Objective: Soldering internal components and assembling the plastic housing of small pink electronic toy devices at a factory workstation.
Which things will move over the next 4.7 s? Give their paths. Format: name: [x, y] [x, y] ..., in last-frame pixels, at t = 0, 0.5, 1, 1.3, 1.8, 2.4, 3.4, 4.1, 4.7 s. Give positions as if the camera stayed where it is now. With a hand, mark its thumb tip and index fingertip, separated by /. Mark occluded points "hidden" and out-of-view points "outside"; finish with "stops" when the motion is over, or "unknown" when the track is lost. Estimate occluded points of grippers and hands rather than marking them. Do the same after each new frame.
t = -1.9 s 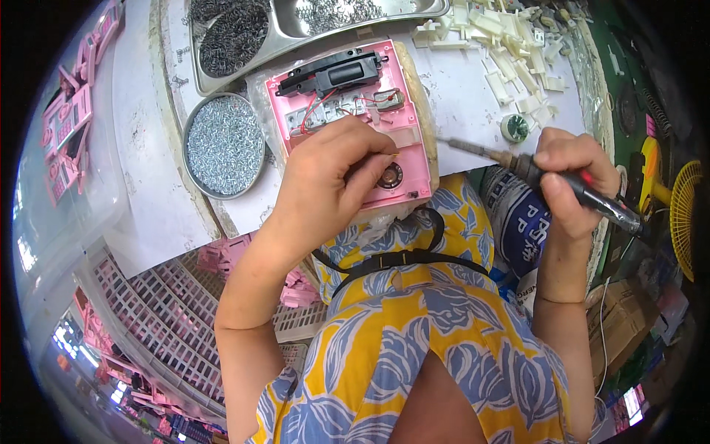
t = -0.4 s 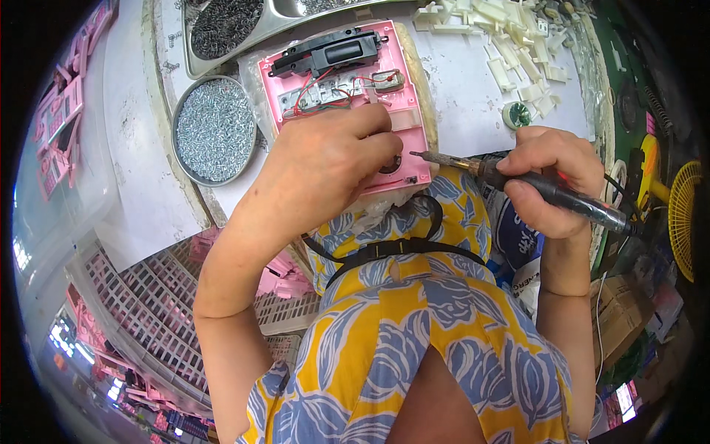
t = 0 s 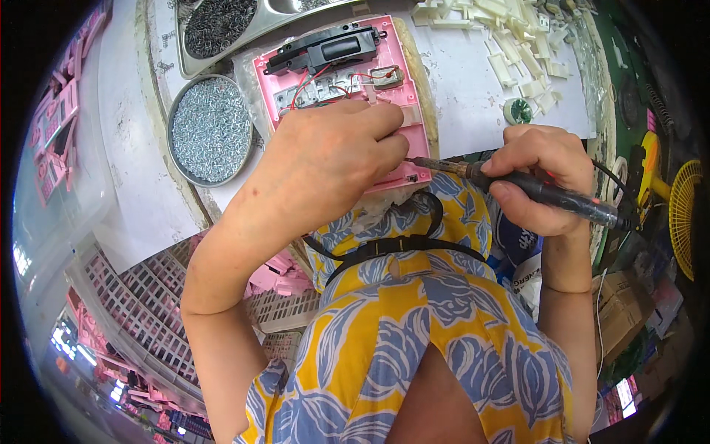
soldering iron: [524, 186] [523, 186] [617, 203] [672, 215] hidden hidden hidden hidden hidden
pink toy housing with black mechanism: [342, 102] [342, 102] [342, 102] [342, 102] [342, 102] [349, 107] [361, 113] [357, 113] [354, 115]
left hand: [377, 166]/[391, 148] [378, 172]/[392, 151] [368, 168]/[380, 147] [361, 163]/[381, 142] [360, 161]/[374, 146] [334, 135]/[339, 113] [334, 98]/[339, 80] [345, 115]/[365, 92] [331, 122]/[354, 96]
right hand: [490, 190]/[492, 168] [482, 191]/[484, 168] [624, 206]/[627, 182] [678, 206]/[678, 206] [670, 162]/[661, 138] [411, 170]/[407, 138] [401, 83]/[421, 76] [418, 61]/[425, 68] [404, 76]/[422, 78]

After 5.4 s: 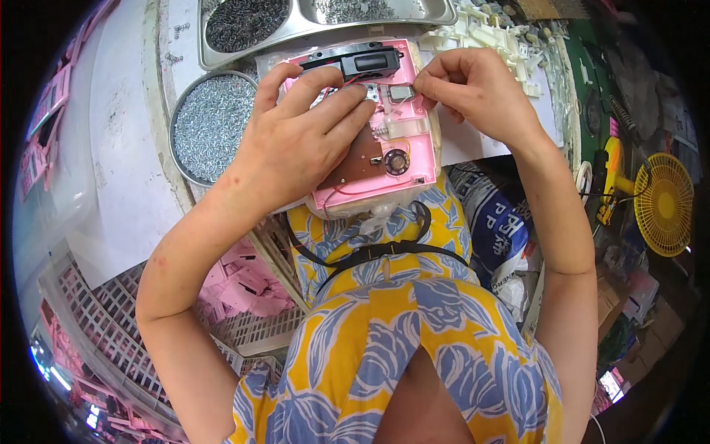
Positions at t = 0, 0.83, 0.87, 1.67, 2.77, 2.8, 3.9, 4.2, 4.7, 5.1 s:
pink toy housing with black mechanism: [364, 128] [359, 126] [359, 125] [354, 155] [354, 155] [354, 155] hidden hidden hidden hidden
pink plastic back cover: hidden hidden hidden hidden [365, 37] [366, 46] [358, 115] stops
gray electric screwdriver: hidden hidden hidden hidden hidden hidden hidden outside [614, 134] [617, 184]
left hand: [342, 129]/[369, 104] [331, 92]/[325, 88] [331, 91]/[325, 87] [322, 205]/[352, 134] [353, 56]/[337, 22] [341, 64]/[319, 27] [236, 137]/[223, 142] [217, 112]/[207, 125] [383, 187]/[376, 175] [399, 196]/[392, 181]
right hand: [416, 82]/[423, 94] [423, 94]/[428, 95] [426, 96]/[431, 95] unknown

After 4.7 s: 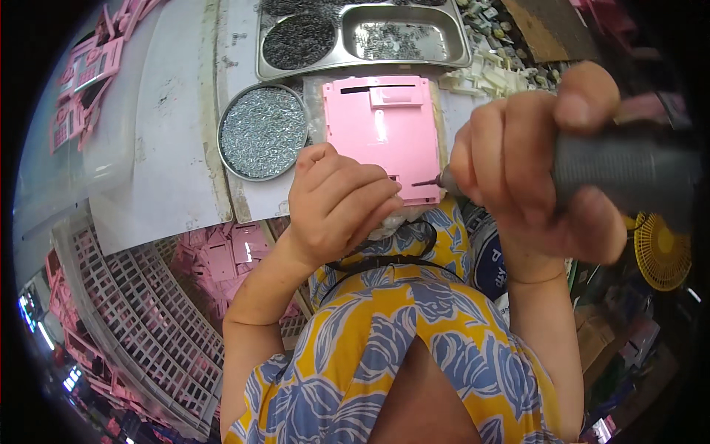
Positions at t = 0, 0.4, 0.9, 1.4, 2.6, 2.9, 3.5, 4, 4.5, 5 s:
gray electric screwdriver: [605, 169] [605, 213] [588, 220] [603, 211] [593, 107] [599, 191] [578, 58] [549, 29] [570, 110] [524, 11]
left hand: [396, 198]/[392, 187] [408, 208]/[403, 193] [420, 199]/[411, 188] [425, 204]/[432, 194] [303, 135]/[300, 133] [418, 191]/[421, 182] [285, 140]/[278, 136] [274, 131]/[265, 138] [358, 151]/[351, 145] [286, 138]/[279, 130]
right hand: [599, 243]/[580, 93] [577, 271]/[573, 153] [486, 226]/[500, 190] [575, 242]/[553, 171] [587, 98]/[564, 63] [617, 217]/[579, 136] [513, 38]/[491, 12] [464, 19]/[447, 9] [448, 68]/[371, 25] [352, 9]/outside

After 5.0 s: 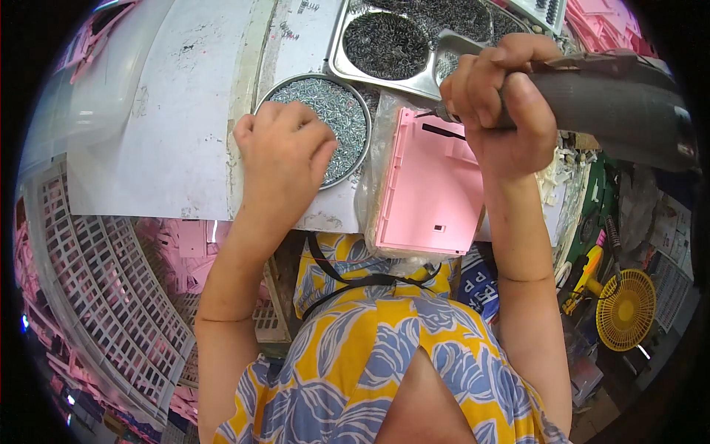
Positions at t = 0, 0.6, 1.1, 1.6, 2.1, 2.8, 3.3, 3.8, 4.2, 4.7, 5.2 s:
pink toy housing with black mechanism: hidden hidden hidden hidden hidden [397, 244] [421, 199] [194, 279] hidden hidden hidden
pink plastic back cover: [433, 186] [433, 186] [433, 186] [433, 186] [433, 186] [433, 186] [426, 189] [197, 268] hidden hidden hidden
gray electric screwdriver: [588, 102] [583, 85] [595, 167] [570, 149] [562, 148] [541, 270] [598, 240] [627, 246] [637, 181] [630, 106] [630, 106]
left hand: [331, 144]/[327, 133] [385, 147]/[379, 144] [394, 160]/[396, 156] [333, 146]/[327, 136] [381, 174]/[368, 168] [325, 193]/[326, 153] [464, 143]/[470, 122] [203, 296]/[208, 284] [147, 26]/[124, 22] unknown
right hand: [529, 90]/[501, 50] [517, 83]/[477, 30] [588, 193]/[549, 125] [463, 165]/[453, 117] [451, 172]/[448, 126] [431, 309]/[441, 261] [579, 255]/[551, 213] [647, 319]/[651, 267] [630, 225]/[610, 125] [654, 202]/[682, 193] [431, 143]/[358, 136]

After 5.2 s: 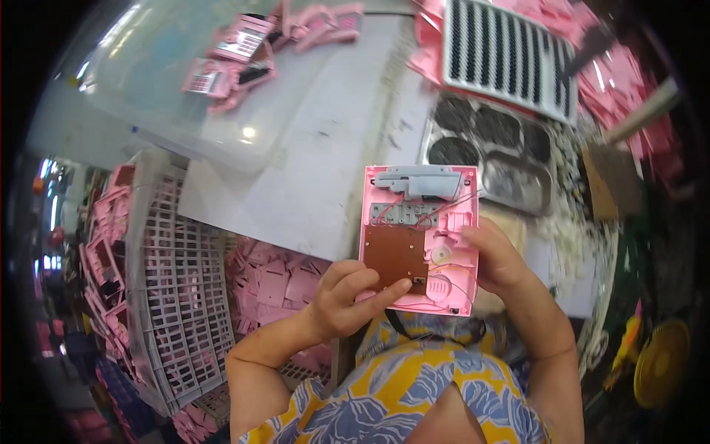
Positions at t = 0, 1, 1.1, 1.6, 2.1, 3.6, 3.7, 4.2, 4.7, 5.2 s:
pink toy housing with gray mechanism: [419, 239] [480, 258] [475, 258] [482, 256] stops
large clear plastic bin: [183, 72] [206, 78] [198, 75] [215, 78] [224, 96] stops
left hand: [378, 293]/[406, 280] [155, 108]/[117, 119] [133, 111]/[108, 110] [130, 133]/[111, 128] [435, 290]/[445, 275] [478, 281]/[485, 273] [478, 279]/[486, 270] [454, 324]/[468, 315] [427, 315]/[427, 310] [424, 303]/[431, 293]
right hand: [467, 213]/[431, 212] [500, 264]/[518, 267] [488, 267]/[506, 267] [449, 217]/[465, 216] [537, 261]/[542, 263] [512, 341]/[511, 329] [500, 353]/[498, 342] [476, 324]/[480, 299] [446, 304]/[450, 296] [549, 247]/[553, 240]

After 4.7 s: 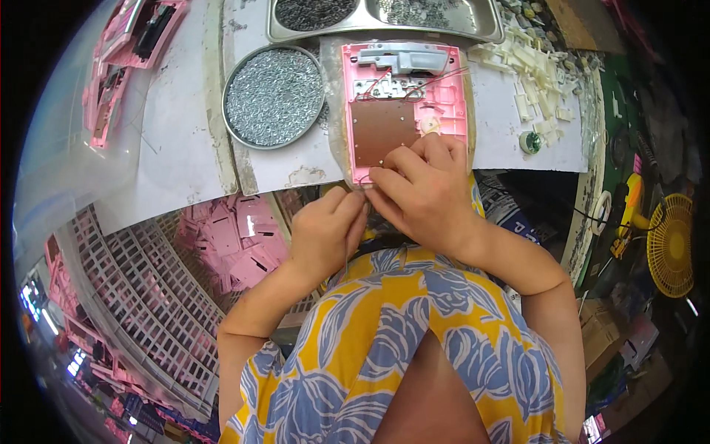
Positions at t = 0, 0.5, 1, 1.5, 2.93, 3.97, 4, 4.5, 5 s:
small white plastic part: hidden [552, 91] hidden hidden [544, 50] [488, 121] [481, 122] [506, 115] [539, 67]
left hand: [363, 210]/[360, 203] [353, 196]/[355, 181] [367, 207]/[371, 193] [360, 202]/[362, 187] [434, 1]/outside [436, 111]/[445, 112] [434, 113]/[443, 114] [130, 29]/[133, 25] [102, 53]/[93, 47]
right hand: [381, 190]/[381, 178] [515, 80]/[518, 70] unknown

